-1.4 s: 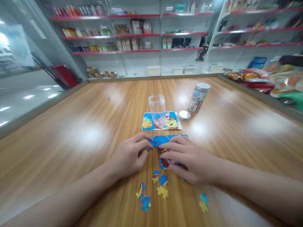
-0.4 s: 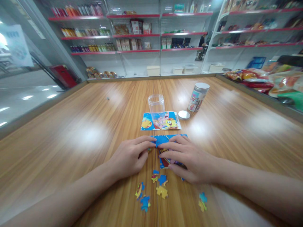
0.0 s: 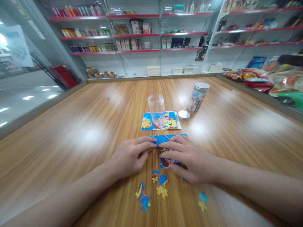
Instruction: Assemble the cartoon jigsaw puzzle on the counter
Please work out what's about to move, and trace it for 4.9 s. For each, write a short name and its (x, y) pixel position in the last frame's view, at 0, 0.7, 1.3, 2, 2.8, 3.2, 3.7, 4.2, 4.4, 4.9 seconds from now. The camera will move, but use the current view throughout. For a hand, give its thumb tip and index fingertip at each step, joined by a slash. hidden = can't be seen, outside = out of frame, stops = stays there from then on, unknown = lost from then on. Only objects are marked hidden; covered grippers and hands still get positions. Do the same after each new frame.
left hand: (146, 150)/(157, 148) (145, 149)/(156, 146) (143, 148)/(156, 138) (143, 148)/(155, 143) (139, 145)/(150, 139) (123, 158)/(117, 163) (133, 176)/(131, 178) (140, 154)/(123, 159) (142, 158)/(127, 162) (143, 158)/(129, 162)
right hand: (172, 165)/(162, 160) (172, 165)/(162, 160) (171, 166)/(163, 162) (171, 163)/(159, 148) (185, 144)/(178, 141) (185, 146)/(178, 144) (181, 144)/(174, 143) (181, 144)/(175, 143) (182, 145)/(177, 146) (181, 144)/(174, 136)

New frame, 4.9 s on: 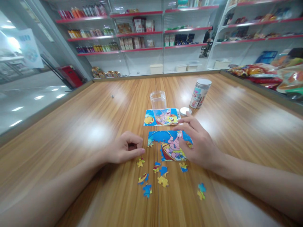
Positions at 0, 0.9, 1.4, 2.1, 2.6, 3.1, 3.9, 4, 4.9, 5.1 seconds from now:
yellow puzzle piece with red stripe and blue edge: (143, 178) (143, 178) (143, 178) (147, 161) (148, 156) (154, 150) (157, 150) stops
left hand: (145, 151)/(132, 155) (144, 153)/(135, 158) (144, 159)/(139, 161) (143, 155)/(148, 154) (148, 162)/(147, 154) (155, 156)/(155, 146) (155, 153)/(158, 148) stops
right hand: (182, 138)/(175, 131) (184, 141)/(176, 132) (184, 140)/(179, 148) (179, 147)/(174, 147) (177, 148)/(172, 148) (174, 156)/(168, 158) stops

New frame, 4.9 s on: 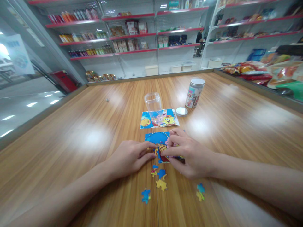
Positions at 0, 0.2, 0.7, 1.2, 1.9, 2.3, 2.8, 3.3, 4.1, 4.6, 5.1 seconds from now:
yellow puzzle piece with red stripe and blue edge: (156, 151) (157, 151) (156, 151) (143, 172) (143, 174) stops
small yellow puzzle piece: (137, 165) (137, 165) (137, 165) (137, 165) (137, 165) (137, 165) (137, 165) (137, 160) (146, 157) (149, 156) (149, 154)
left hand: (154, 156)/(155, 150) (154, 155)/(155, 149) (153, 154)/(153, 148) (142, 175)/(142, 170) (140, 153)/(133, 160) (150, 196)/(163, 195) (134, 151)/(134, 155) (138, 165)/(134, 158) (144, 161)/(148, 155) (146, 163)/(147, 157) (144, 158)/(150, 150)
right hand: (172, 158)/(164, 160) (171, 158)/(164, 160) (171, 157)/(164, 159) (171, 158)/(165, 159) (181, 149)/(176, 152) (178, 146)/(173, 150) (180, 153)/(173, 153) (179, 151)/(174, 153) stops

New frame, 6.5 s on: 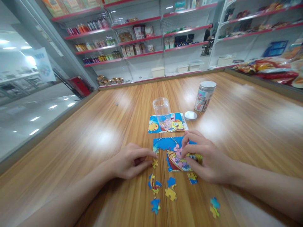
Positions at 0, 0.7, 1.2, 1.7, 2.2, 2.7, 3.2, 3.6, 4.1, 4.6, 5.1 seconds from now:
small yellow puzzle piece: (155, 163) (150, 162) (148, 164) (146, 167) (146, 167) (146, 167) (146, 167) hidden hidden hidden hidden
blue and red puzzle piece with yellow tip: (157, 187) (157, 187) (157, 187) (157, 187) (157, 187) (157, 187) (157, 187) (158, 187) (158, 186) (158, 184) (160, 182)
left hand: (150, 165)/(157, 160) (150, 169)/(147, 171) (154, 182)/(162, 178) (149, 174)/(146, 172) (151, 175)/(148, 175) (149, 172)/(149, 173) (149, 172)/(148, 174) (154, 185)/(163, 182) (155, 188)/(159, 186) (155, 186)/(159, 184) (154, 182)/(164, 180)
right hand: (187, 158)/(184, 160) (187, 157)/(184, 160) (187, 158)/(184, 161) (187, 158)/(183, 162) (195, 162)/(190, 172) (198, 173)/(192, 185) (195, 173)/(189, 182) (195, 171)/(187, 178) stops

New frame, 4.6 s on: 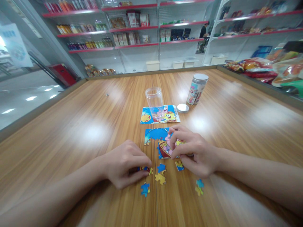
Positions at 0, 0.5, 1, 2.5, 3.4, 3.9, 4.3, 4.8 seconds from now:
left hand: (146, 173)/(150, 171) (144, 169)/(155, 167) (143, 170)/(154, 168) (136, 150)/(138, 152) (132, 145)/(134, 148) (135, 150)/(138, 152) (136, 151)/(139, 157) (139, 159)/(142, 161)
right hand: (183, 157)/(176, 163) (183, 158)/(177, 162) (192, 175)/(170, 174) (182, 158)/(170, 155) stops

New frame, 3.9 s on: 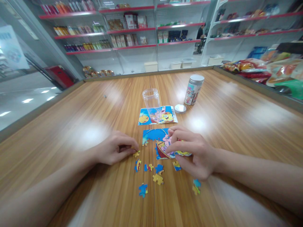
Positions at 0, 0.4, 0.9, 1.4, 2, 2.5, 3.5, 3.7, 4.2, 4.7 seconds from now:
left hand: (133, 152)/(136, 153) (134, 152)/(137, 158) (137, 160)/(140, 162) (136, 161)/(140, 162) (137, 160)/(140, 161) (141, 167)/(149, 170) (135, 167)/(141, 164) (137, 171)/(141, 162) (140, 169)/(139, 162) (134, 165)/(129, 167)
right hand: (180, 158)/(170, 157) (179, 157)/(169, 157) (179, 157)/(169, 157) (179, 157)/(169, 157) (180, 156)/(175, 159) (179, 156)/(174, 159) (184, 141)/(179, 143) (184, 140)/(178, 142) (184, 142)/(178, 145) (192, 169)/(190, 172)

